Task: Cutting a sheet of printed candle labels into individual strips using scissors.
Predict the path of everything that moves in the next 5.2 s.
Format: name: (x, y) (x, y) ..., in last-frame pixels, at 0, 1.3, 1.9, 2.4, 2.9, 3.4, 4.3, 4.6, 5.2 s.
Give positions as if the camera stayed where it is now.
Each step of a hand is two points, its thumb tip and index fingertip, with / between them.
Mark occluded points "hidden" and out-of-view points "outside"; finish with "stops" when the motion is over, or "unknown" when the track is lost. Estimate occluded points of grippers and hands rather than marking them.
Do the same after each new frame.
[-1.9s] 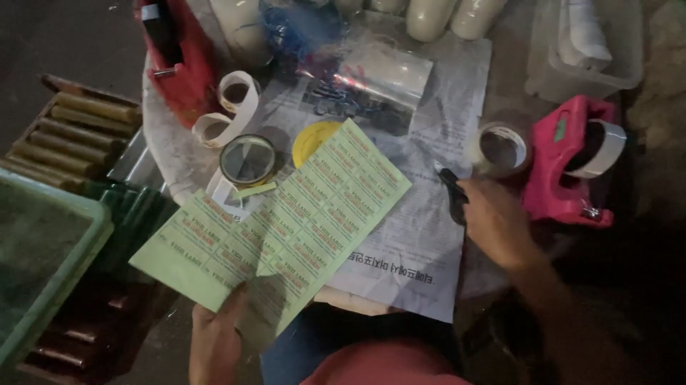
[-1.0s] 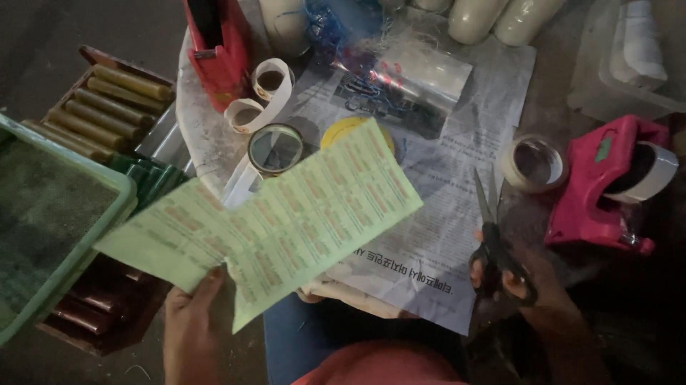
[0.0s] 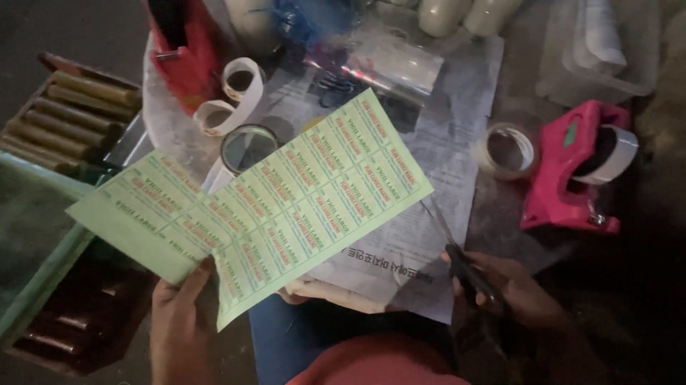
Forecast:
green sheet of printed candle labels: (268, 210) (277, 220) (286, 230) (289, 231) (295, 238) (300, 247) (299, 260) (307, 271) (256, 225)
black-handled scissors: (454, 252) (453, 243) (455, 247) (455, 248) (459, 252) (460, 248) (451, 247) (451, 247) (481, 197)
left hand: (208, 264)/(208, 241) (216, 264)/(213, 236) (220, 275)/(219, 249) (222, 273)/(219, 246) (229, 277)/(227, 253) (232, 281)/(231, 259) (234, 287)/(228, 256) (240, 293)/(233, 262) (196, 282)/(192, 268)
right hand: (468, 273)/(446, 259) (466, 288)/(443, 249) (465, 290)/(445, 251) (465, 290)/(446, 255) (463, 287)/(444, 264) (460, 284)/(438, 257) (455, 284)/(439, 245) (457, 278)/(440, 253) (486, 230)/(491, 188)

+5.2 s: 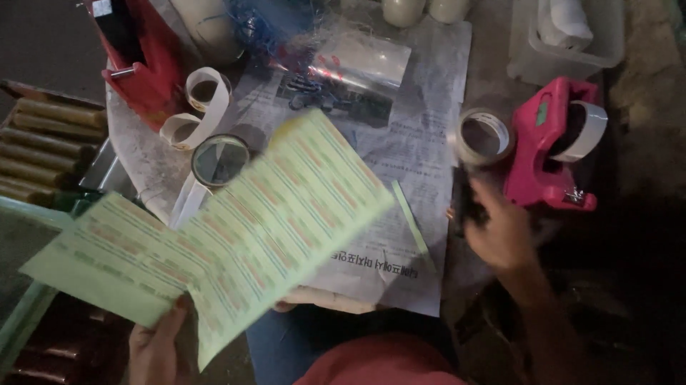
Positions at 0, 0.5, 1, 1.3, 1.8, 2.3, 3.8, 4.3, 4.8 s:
green sheet of printed candle labels: (238, 237) (209, 220) (255, 196) (265, 191) (273, 193) (321, 199) (298, 200) (290, 206) (294, 211)
black-handled scissors: (461, 187) (389, 194) (440, 234) (474, 261) (458, 261) (495, 243) (481, 267) (454, 284) (441, 272)
left hand: (181, 302)/(177, 288) (193, 338)/(184, 304) (234, 277)/(234, 285) (249, 278)/(236, 268) (270, 276)/(273, 265) (309, 280)/(327, 273) (238, 132)/(254, 134) (240, 160)/(246, 164) (244, 162)/(249, 164)
right hand: (469, 220)/(470, 177) (413, 216)/(396, 183) (485, 340)/(460, 302) (475, 306)/(470, 297) (462, 303)/(456, 286) (486, 291)/(486, 276) (490, 304)/(484, 305) (470, 310)/(452, 298) (458, 316)/(434, 275)

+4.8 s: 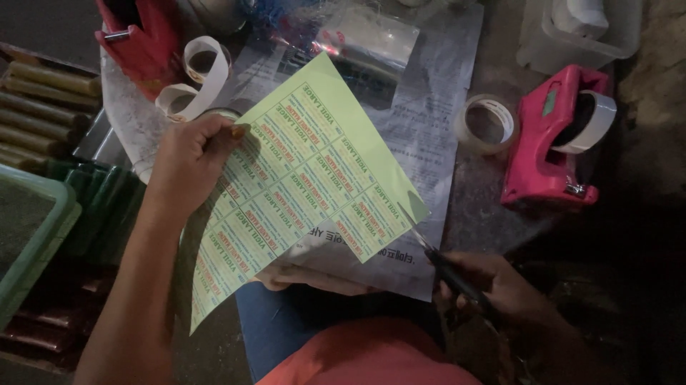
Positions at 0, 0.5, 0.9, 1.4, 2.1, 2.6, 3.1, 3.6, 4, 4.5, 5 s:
green sheet of printed candle labels: (289, 187) (292, 190) (295, 193) (294, 199) (304, 220) (314, 237) (320, 252) (327, 263) (328, 271) (331, 280) (334, 290)
left hand: (240, 134)/(245, 137) (245, 137)/(247, 140) (246, 139)/(247, 145) (247, 140)/(250, 147) (264, 158)/(265, 172) (273, 168)/(269, 185) (283, 179)/(280, 200) (292, 190)/(289, 205) (298, 193)/(298, 209) (306, 201)/(309, 217) (315, 206)/(310, 225)
right hand: (449, 300)/(427, 260) (450, 297)/(427, 260) (454, 297)/(432, 260) (451, 299)/(433, 264) (452, 302)/(426, 269) (445, 302)/(422, 268) (440, 301)/(421, 256) (439, 294)/(423, 254) (442, 292)/(422, 251) (434, 285)/(419, 254) (428, 279)/(414, 243)

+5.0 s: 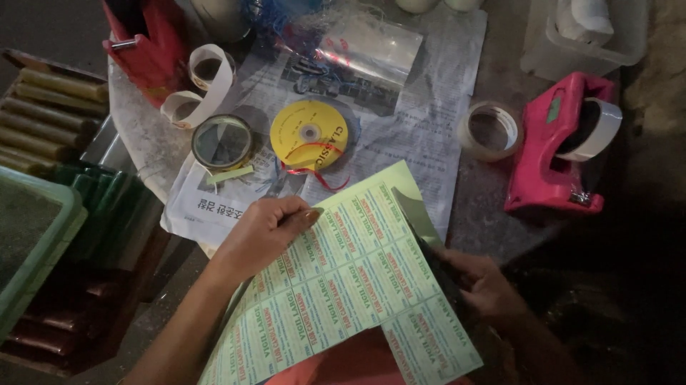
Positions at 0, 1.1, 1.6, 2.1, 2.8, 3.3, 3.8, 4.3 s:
green sheet of printed candle labels: (337, 297) (309, 243) (254, 182) (339, 197) (340, 199) (352, 215) (297, 145) (315, 133)
black-handled scissors: (433, 255) (460, 197) (456, 231) (454, 225) (408, 177) (414, 190) (470, 265) (443, 264)
wide green paper strip: hidden (429, 234) (465, 220) (499, 226) stops
left hand: (317, 213)/(312, 233) (346, 176)/(341, 175) (348, 193)/(362, 192) (389, 186)/(410, 177) (307, 193)/(302, 176) (326, 207)/(312, 191) (264, 166)/(253, 183) (276, 156)/(277, 166)
right hand: (431, 287)/(416, 251) (469, 217)/(454, 223) (464, 268)/(467, 223) (462, 267)/(473, 228) (414, 211)/(416, 172) (397, 225)/(411, 191) (480, 291)/(460, 264) (457, 309)/(434, 264)

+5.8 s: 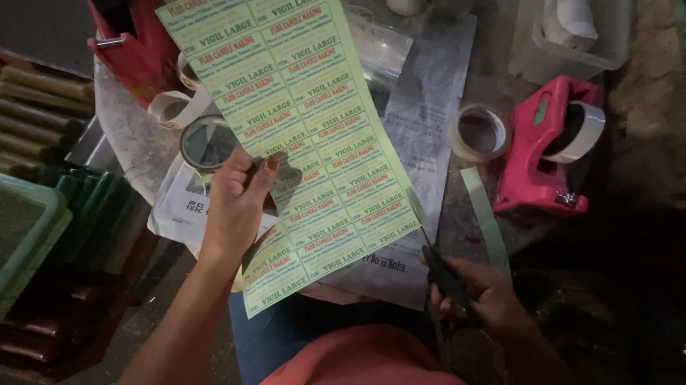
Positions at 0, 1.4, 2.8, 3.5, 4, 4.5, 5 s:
green sheet of printed candle labels: (309, 139) (329, 169) (352, 199) (363, 214) (368, 225) (373, 235) (374, 245)
black-handled scissors: (432, 257) (433, 253) (435, 246) (435, 237) (437, 237) (441, 229) (440, 219)
left hand: (274, 162)/(278, 137) (296, 187)/(306, 165) (316, 209)/(328, 185) (322, 219)/(337, 203) (327, 227)/(343, 208) (333, 233)/(351, 214) (335, 240)/(353, 219)
right hand: (438, 307)/(425, 261) (431, 299)/(423, 262) (435, 283)/(425, 248) (425, 276)/(417, 244) (433, 273)/(422, 234) (431, 269)/(429, 227) (438, 258)/(431, 219)

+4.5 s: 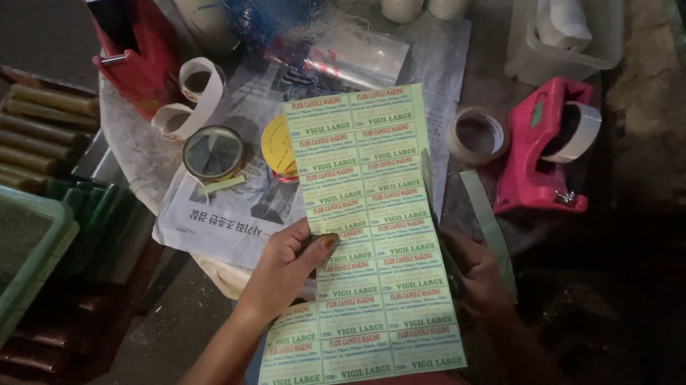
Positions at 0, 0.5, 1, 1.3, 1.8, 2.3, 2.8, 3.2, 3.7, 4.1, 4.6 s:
green sheet of printed candle labels: (372, 241) (373, 250) (374, 254) (374, 255) (370, 262) (342, 245) (274, 234) (268, 213) (314, 184) (321, 157) (333, 137)
black-handled scissors: (439, 233) (439, 222) (441, 215) (437, 214) (431, 207) (435, 182) (395, 192) (498, 216) (447, 207) (439, 190) (451, 184)
long thin green paper strip: hidden hidden hidden hidden hidden (420, 173) (420, 173) (468, 187) (481, 213) stops
left hand: (332, 240)/(349, 221) (334, 246)/(351, 225) (334, 251)/(352, 227) (331, 251)/(351, 225) (329, 255)/(347, 225) (306, 247)/(316, 244) (243, 241)/(246, 214) (235, 235)/(243, 212) (279, 206)/(283, 205) (297, 185)/(301, 194) (317, 186)/(321, 175)
right hand: (431, 273)/(428, 231) (437, 261)/(429, 223) (436, 248)/(429, 213) (431, 248)/(416, 220) (433, 244)/(416, 206) (429, 214)/(424, 196) (381, 229)/(385, 195) (498, 255)/(507, 208) (427, 250)/(429, 224) (417, 224)/(420, 198) (401, 214)/(433, 185)

